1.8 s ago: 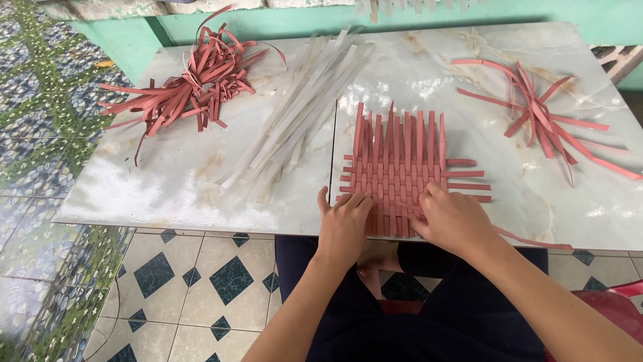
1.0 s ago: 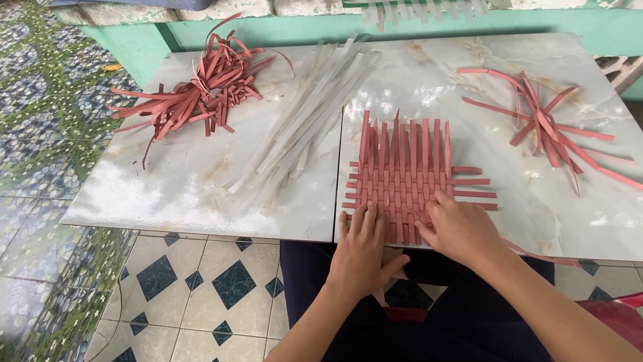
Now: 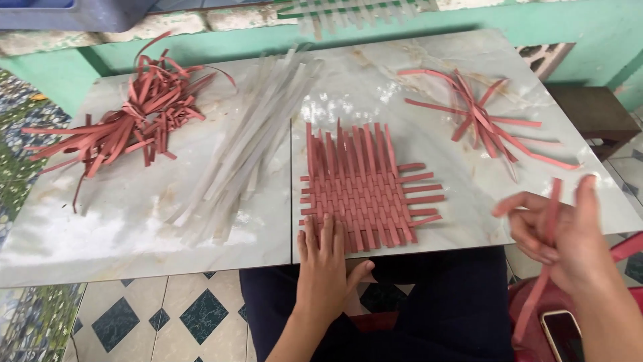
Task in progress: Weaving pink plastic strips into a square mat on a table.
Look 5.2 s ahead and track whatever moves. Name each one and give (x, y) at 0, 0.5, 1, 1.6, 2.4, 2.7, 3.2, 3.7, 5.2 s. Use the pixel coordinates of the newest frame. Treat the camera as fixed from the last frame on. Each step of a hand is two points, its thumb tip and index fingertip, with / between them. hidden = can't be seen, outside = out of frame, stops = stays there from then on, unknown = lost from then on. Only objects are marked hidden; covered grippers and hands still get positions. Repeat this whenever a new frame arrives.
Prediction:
single pink plastic strip: (546, 263) (452, 278) (478, 254) (470, 249) (454, 263) (447, 256) (448, 245) (442, 245) (432, 251)
left hand: (375, 262)/(340, 221) (464, 276)/(465, 282) (416, 218)/(416, 206) (414, 222)/(413, 207) (416, 226)/(412, 204) (412, 206)/(410, 196) (409, 195)/(416, 188) (409, 194)/(418, 187) (399, 187)/(401, 188)
right hand: (576, 173)/(496, 219) (462, 277)/(465, 294) (474, 241)/(467, 239) (464, 228)/(452, 215) (445, 247)/(444, 234) (441, 245)/(444, 237) (445, 233)/(450, 242) (437, 236)/(439, 229) (435, 254)/(430, 222)

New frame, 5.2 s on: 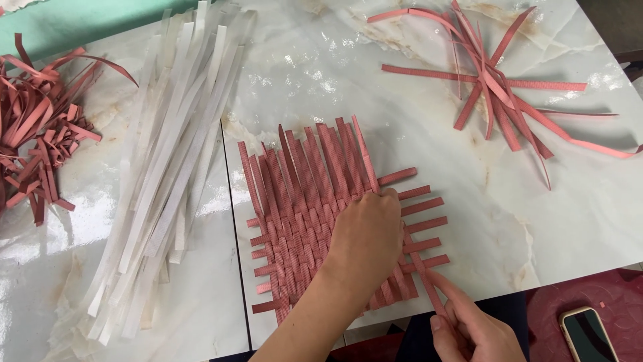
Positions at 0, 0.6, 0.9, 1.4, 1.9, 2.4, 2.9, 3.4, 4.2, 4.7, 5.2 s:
single pink plastic strip: (432, 292) (429, 289) (428, 288) (431, 292) (434, 304) (440, 316) (432, 316) stops
left hand: (382, 221)/(385, 221) (382, 220)/(386, 222) (392, 224)/(390, 219) (394, 228)/(396, 219) (392, 226)/(394, 220) (395, 224)/(396, 218) (388, 225)/(394, 218) (391, 227)/(406, 214) (436, 196)/(450, 201) (439, 195)/(457, 198) (439, 198)/(445, 207)
right hand: (438, 322)/(428, 272) (435, 316)/(418, 265) (433, 313)/(414, 269) (431, 324)/(417, 266) (428, 286)/(410, 227) (435, 281)/(410, 220) (412, 284)/(406, 218) (415, 282)/(407, 221) (417, 283)/(411, 230) stops

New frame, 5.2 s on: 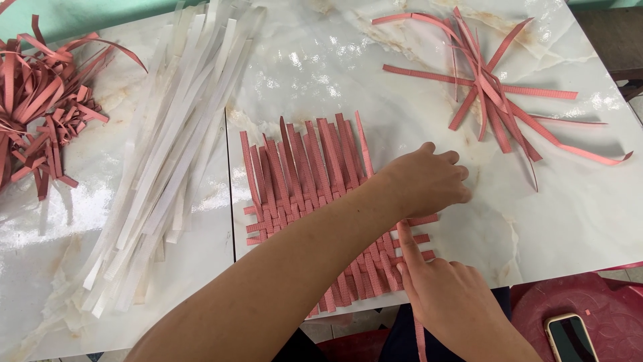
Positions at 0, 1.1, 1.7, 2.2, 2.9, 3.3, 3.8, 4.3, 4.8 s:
single pink plastic strip: (414, 302) (415, 303) (414, 305) (414, 305) (412, 301) (412, 295) (406, 291) (418, 284) (418, 278)
left hand: (430, 191)/(435, 201) (433, 205)/(442, 203) (433, 203)/(448, 199) (446, 208)/(430, 205) (414, 186)/(427, 202) (407, 183)/(426, 201) (411, 187)/(430, 169) (364, 222)/(376, 200) (367, 223)/(374, 199)
right hand: (403, 271)/(400, 223) (402, 273)/(399, 222) (402, 272)/(399, 223) (404, 273)/(402, 234) (402, 271)/(397, 224) (403, 272)/(395, 223) (402, 301)/(428, 255) (424, 310)/(413, 317) (422, 301)/(425, 326)

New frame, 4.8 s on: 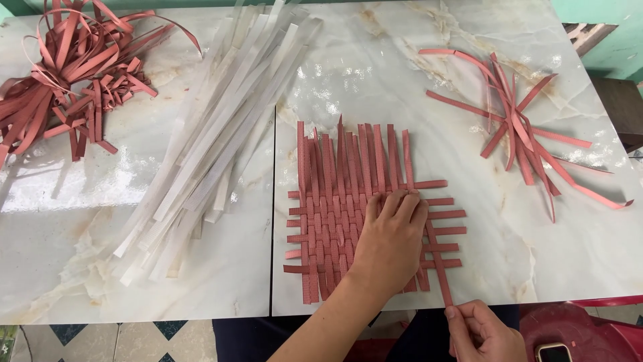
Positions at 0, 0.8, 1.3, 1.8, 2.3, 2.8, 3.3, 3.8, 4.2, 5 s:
single pink plastic strip: (445, 288) (430, 290) (441, 288) (451, 286) (454, 285) (446, 285) (443, 284) (434, 280) (439, 281) (440, 281)
left hand: (411, 228)/(420, 208) (413, 230)/(420, 211) (419, 234)/(427, 206) (416, 232)/(425, 208) (408, 237)/(425, 208) (418, 238)/(427, 209) (413, 240)/(425, 212) (408, 241)/(426, 209) (416, 236)/(426, 206) (428, 243)/(436, 208)
right hand: (448, 309)/(449, 333) (430, 307)/(424, 337) (447, 319)/(447, 340) (460, 313)/(456, 334) (461, 310)/(449, 326) (452, 308)/(436, 319) (447, 308)/(437, 326) (437, 301)/(422, 320) (443, 311)/(436, 334) (444, 309)/(438, 332)

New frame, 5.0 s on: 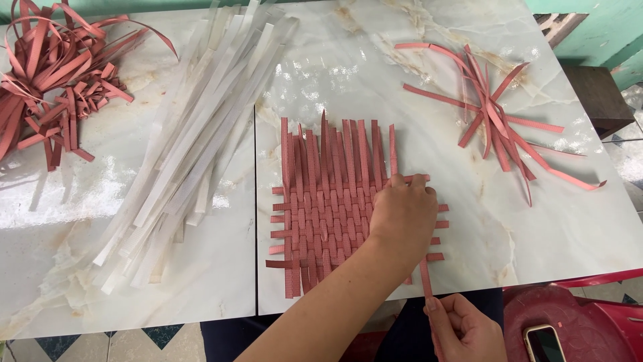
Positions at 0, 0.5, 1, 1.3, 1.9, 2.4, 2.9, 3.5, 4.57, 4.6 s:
single pink plastic strip: (425, 271) (425, 272) (425, 271) (426, 270) (423, 266) (431, 257) (432, 254) (432, 247) (427, 235) (427, 233)
left hand: (412, 235)/(419, 200) (422, 231)/(422, 198) (415, 228)/(422, 196) (394, 232)/(422, 179) (397, 220)/(425, 176) (399, 201)/(406, 171) (411, 194)/(402, 177) (406, 186)/(400, 177) (411, 217)/(398, 162) (411, 219)/(399, 161)
right hand: (429, 299)/(425, 322) (429, 301)/(424, 324) (430, 296)/(425, 319) (432, 296)/(423, 317) (433, 298)/(422, 315) (443, 294)/(428, 312) (446, 287)/(434, 309) (448, 288)/(434, 309) (451, 291)/(441, 303) (449, 287)/(441, 302)

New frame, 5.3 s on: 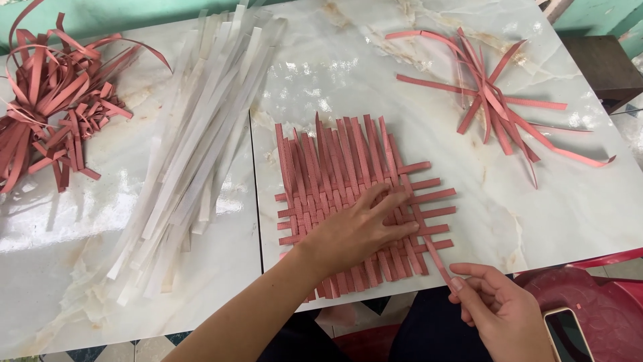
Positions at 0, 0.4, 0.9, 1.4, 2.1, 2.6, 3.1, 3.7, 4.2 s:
single pink plastic strip: (421, 217) (412, 202) (410, 189) (406, 191) (407, 194) (404, 194) (405, 196) stops
left hand: (376, 235)/(415, 223) (409, 255)/(411, 228) (415, 251)/(411, 225) (418, 250)/(402, 191) (417, 253)/(415, 204) (416, 250)/(416, 207) (416, 251)/(414, 210) (412, 256)/(385, 192) (410, 252)/(388, 193)
right hand: (454, 281)/(446, 271) (440, 267)/(431, 257) (436, 267)/(430, 253) (429, 261)/(429, 256) (433, 271)/(426, 258) (440, 274)/(423, 249) (436, 276)/(423, 257) (427, 232)/(410, 205) (423, 231)/(414, 204)

